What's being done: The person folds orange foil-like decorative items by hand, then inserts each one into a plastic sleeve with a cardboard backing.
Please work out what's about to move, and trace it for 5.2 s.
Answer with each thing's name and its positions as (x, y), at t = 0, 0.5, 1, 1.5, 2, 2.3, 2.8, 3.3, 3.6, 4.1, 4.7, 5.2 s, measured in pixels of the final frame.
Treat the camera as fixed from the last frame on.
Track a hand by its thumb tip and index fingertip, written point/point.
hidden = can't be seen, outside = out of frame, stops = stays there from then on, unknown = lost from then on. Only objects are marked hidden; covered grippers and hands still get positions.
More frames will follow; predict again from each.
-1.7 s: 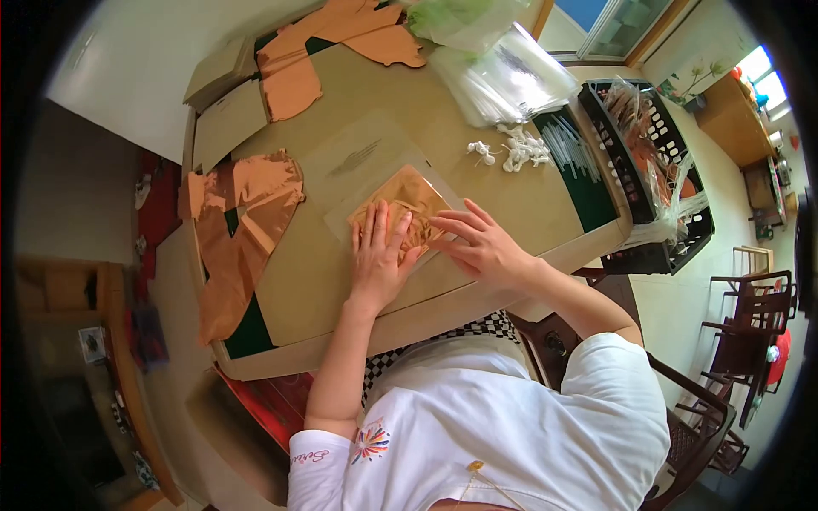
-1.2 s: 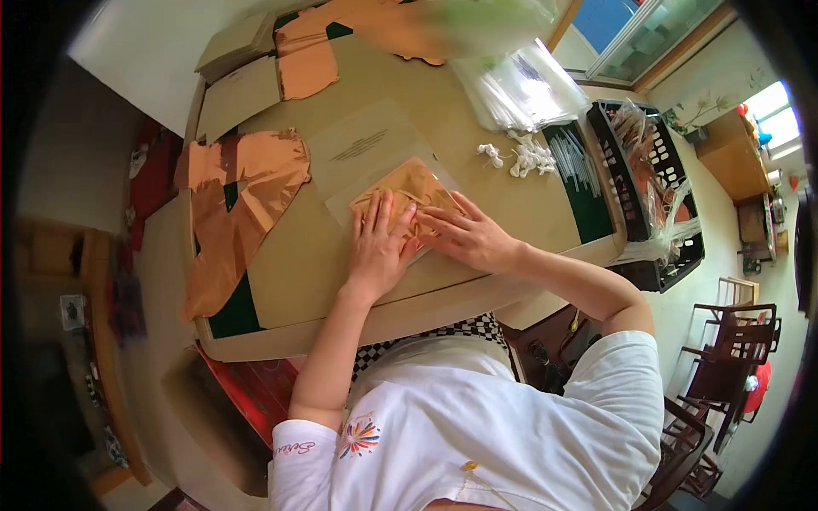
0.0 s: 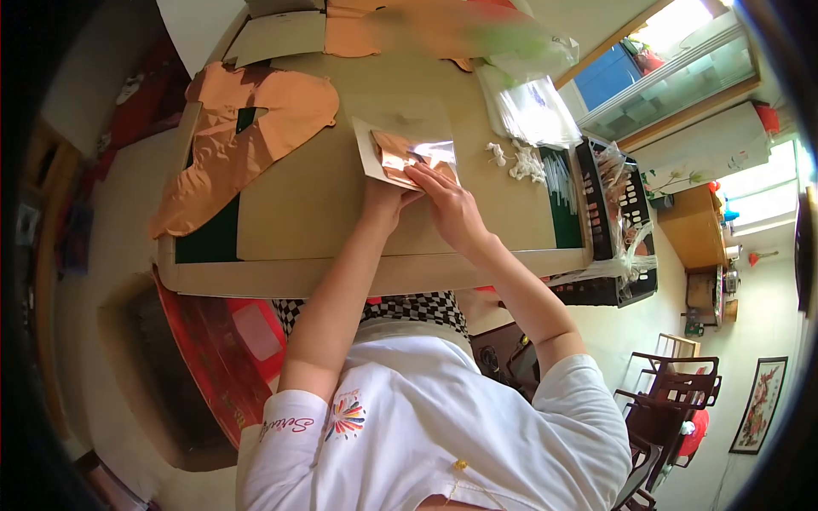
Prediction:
clear plastic sleeve with backing card: (403, 143) (411, 147) (403, 153) (406, 155) (406, 168) stops
thin translucent straw: hidden hidden hidden hidden (551, 179) (472, 222) (439, 236) (427, 233) (408, 238) (387, 228) (398, 211) (413, 204)
left hand: (408, 158)/(408, 152) (414, 180)/(422, 178) (423, 204)/(433, 213) (418, 170)/(421, 142) (422, 195)/(429, 163) (434, 195)/(442, 169) (392, 196)/(398, 172) (380, 219)/(382, 190) (373, 219)/(380, 194) (366, 219)/(376, 187) (376, 221)/(377, 181) (377, 216)/(374, 183)
right hand: (434, 196)/(412, 169) (427, 197)/(419, 178) (420, 189)/(422, 183) (450, 215)/(449, 209) (547, 184)/(551, 186) (490, 231)/(491, 230) (460, 247)/(463, 246) (434, 239)/(438, 240) (422, 245)/(427, 247) (382, 224)/(393, 230) (393, 225)/(390, 206) (407, 225)/(394, 203)

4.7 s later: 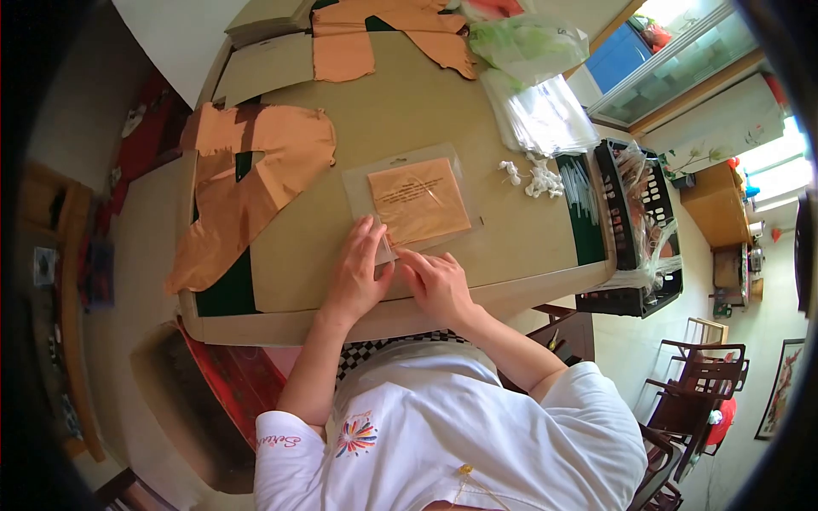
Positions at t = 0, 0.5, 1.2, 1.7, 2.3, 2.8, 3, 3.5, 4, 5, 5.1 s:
folded orange foil balloon: (418, 202) (418, 202) (418, 202) (418, 202) (413, 201) (409, 202) (421, 197) (407, 197) (417, 216) stops
clear plastic sleeve with backing card: (414, 202) (414, 202) (414, 202) (414, 202) (410, 202) (406, 204) (418, 198) (411, 195) (416, 215) stops
thin translucent straw: (409, 253) (424, 241) (429, 243) (428, 241) hidden hidden hidden hidden hidden hidden hidden
clear adhesive liner strip: hidden hidden hidden hidden hidden hidden (475, 244) (469, 250) (159, 200) hidden hidden
left hand: (388, 264)/(384, 226) (388, 259)/(381, 227) (384, 256)/(379, 225) (380, 252)/(381, 224) (475, 259)/(473, 248) (468, 256)/(466, 254) (470, 271)/(463, 270) (463, 255)/(456, 254) (125, 195)/(132, 196) (382, 299)/(377, 265) (382, 296)/(377, 265)
right hand: (404, 270)/(400, 251) (420, 265)/(404, 244) (439, 268)/(426, 252) (478, 231)/(487, 224) (472, 231)/(477, 235) (469, 235)/(474, 239) (480, 228)/(485, 231) (475, 228)/(479, 231) (483, 236)/(488, 240) (476, 257)/(473, 246) (470, 258)/(468, 243)

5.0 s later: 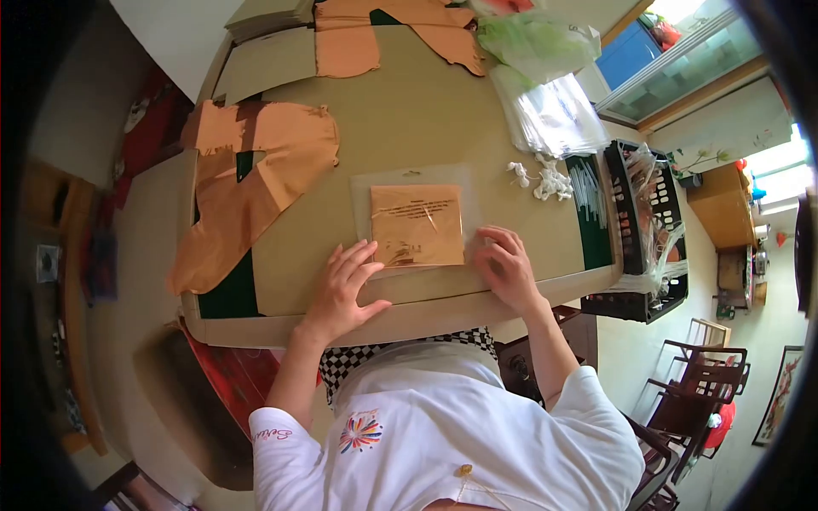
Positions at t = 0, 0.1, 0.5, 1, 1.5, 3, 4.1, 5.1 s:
left hand: (386, 304)/(381, 270) (386, 300)/(381, 270) (381, 296)/(380, 281) (380, 296)/(377, 283) (380, 296)/(376, 282) (381, 280)/(377, 278) (371, 290)/(375, 280) (372, 270)/(369, 269)
right hand: (482, 262)/(480, 251) (476, 263)/(475, 249) (457, 263)/(451, 248) (447, 281)/(431, 257) (471, 280)/(452, 259) (494, 248)/(491, 235) (463, 273)/(460, 265) (461, 252)/(463, 242)

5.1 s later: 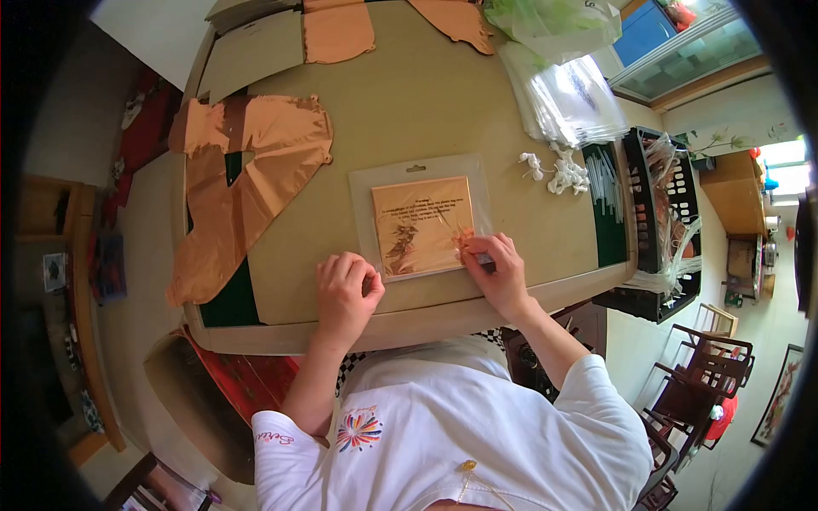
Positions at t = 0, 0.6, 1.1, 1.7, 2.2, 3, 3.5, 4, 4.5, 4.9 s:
folded orange foil balloon: (424, 227) (426, 226) (425, 229) (429, 226) (419, 240) (189, 389) (206, 387) hidden hidden hidden
clear plastic sleeve with backing card: (422, 221) (422, 219) (425, 222) (427, 215) (421, 234) (196, 388) (213, 392) (217, 386) hidden hidden
left hand: (372, 276)/(368, 277) (368, 269)/(362, 261) (363, 265)/(360, 258) (369, 205)/(349, 188) (427, 187)/(418, 178) (171, 405)/(173, 396) (196, 403)/(199, 397) (207, 400)/(209, 389) (214, 389)/(216, 388) (209, 382)/(209, 376)
right hand: (468, 256)/(470, 245) (504, 236)/(499, 219) (444, 289)/(438, 258) (486, 283)/(485, 254) (501, 283)/(507, 257) (498, 266)/(494, 249) (496, 269)/(489, 255) (493, 272)/(487, 258) (495, 271)/(485, 259) (503, 224)/(499, 202)

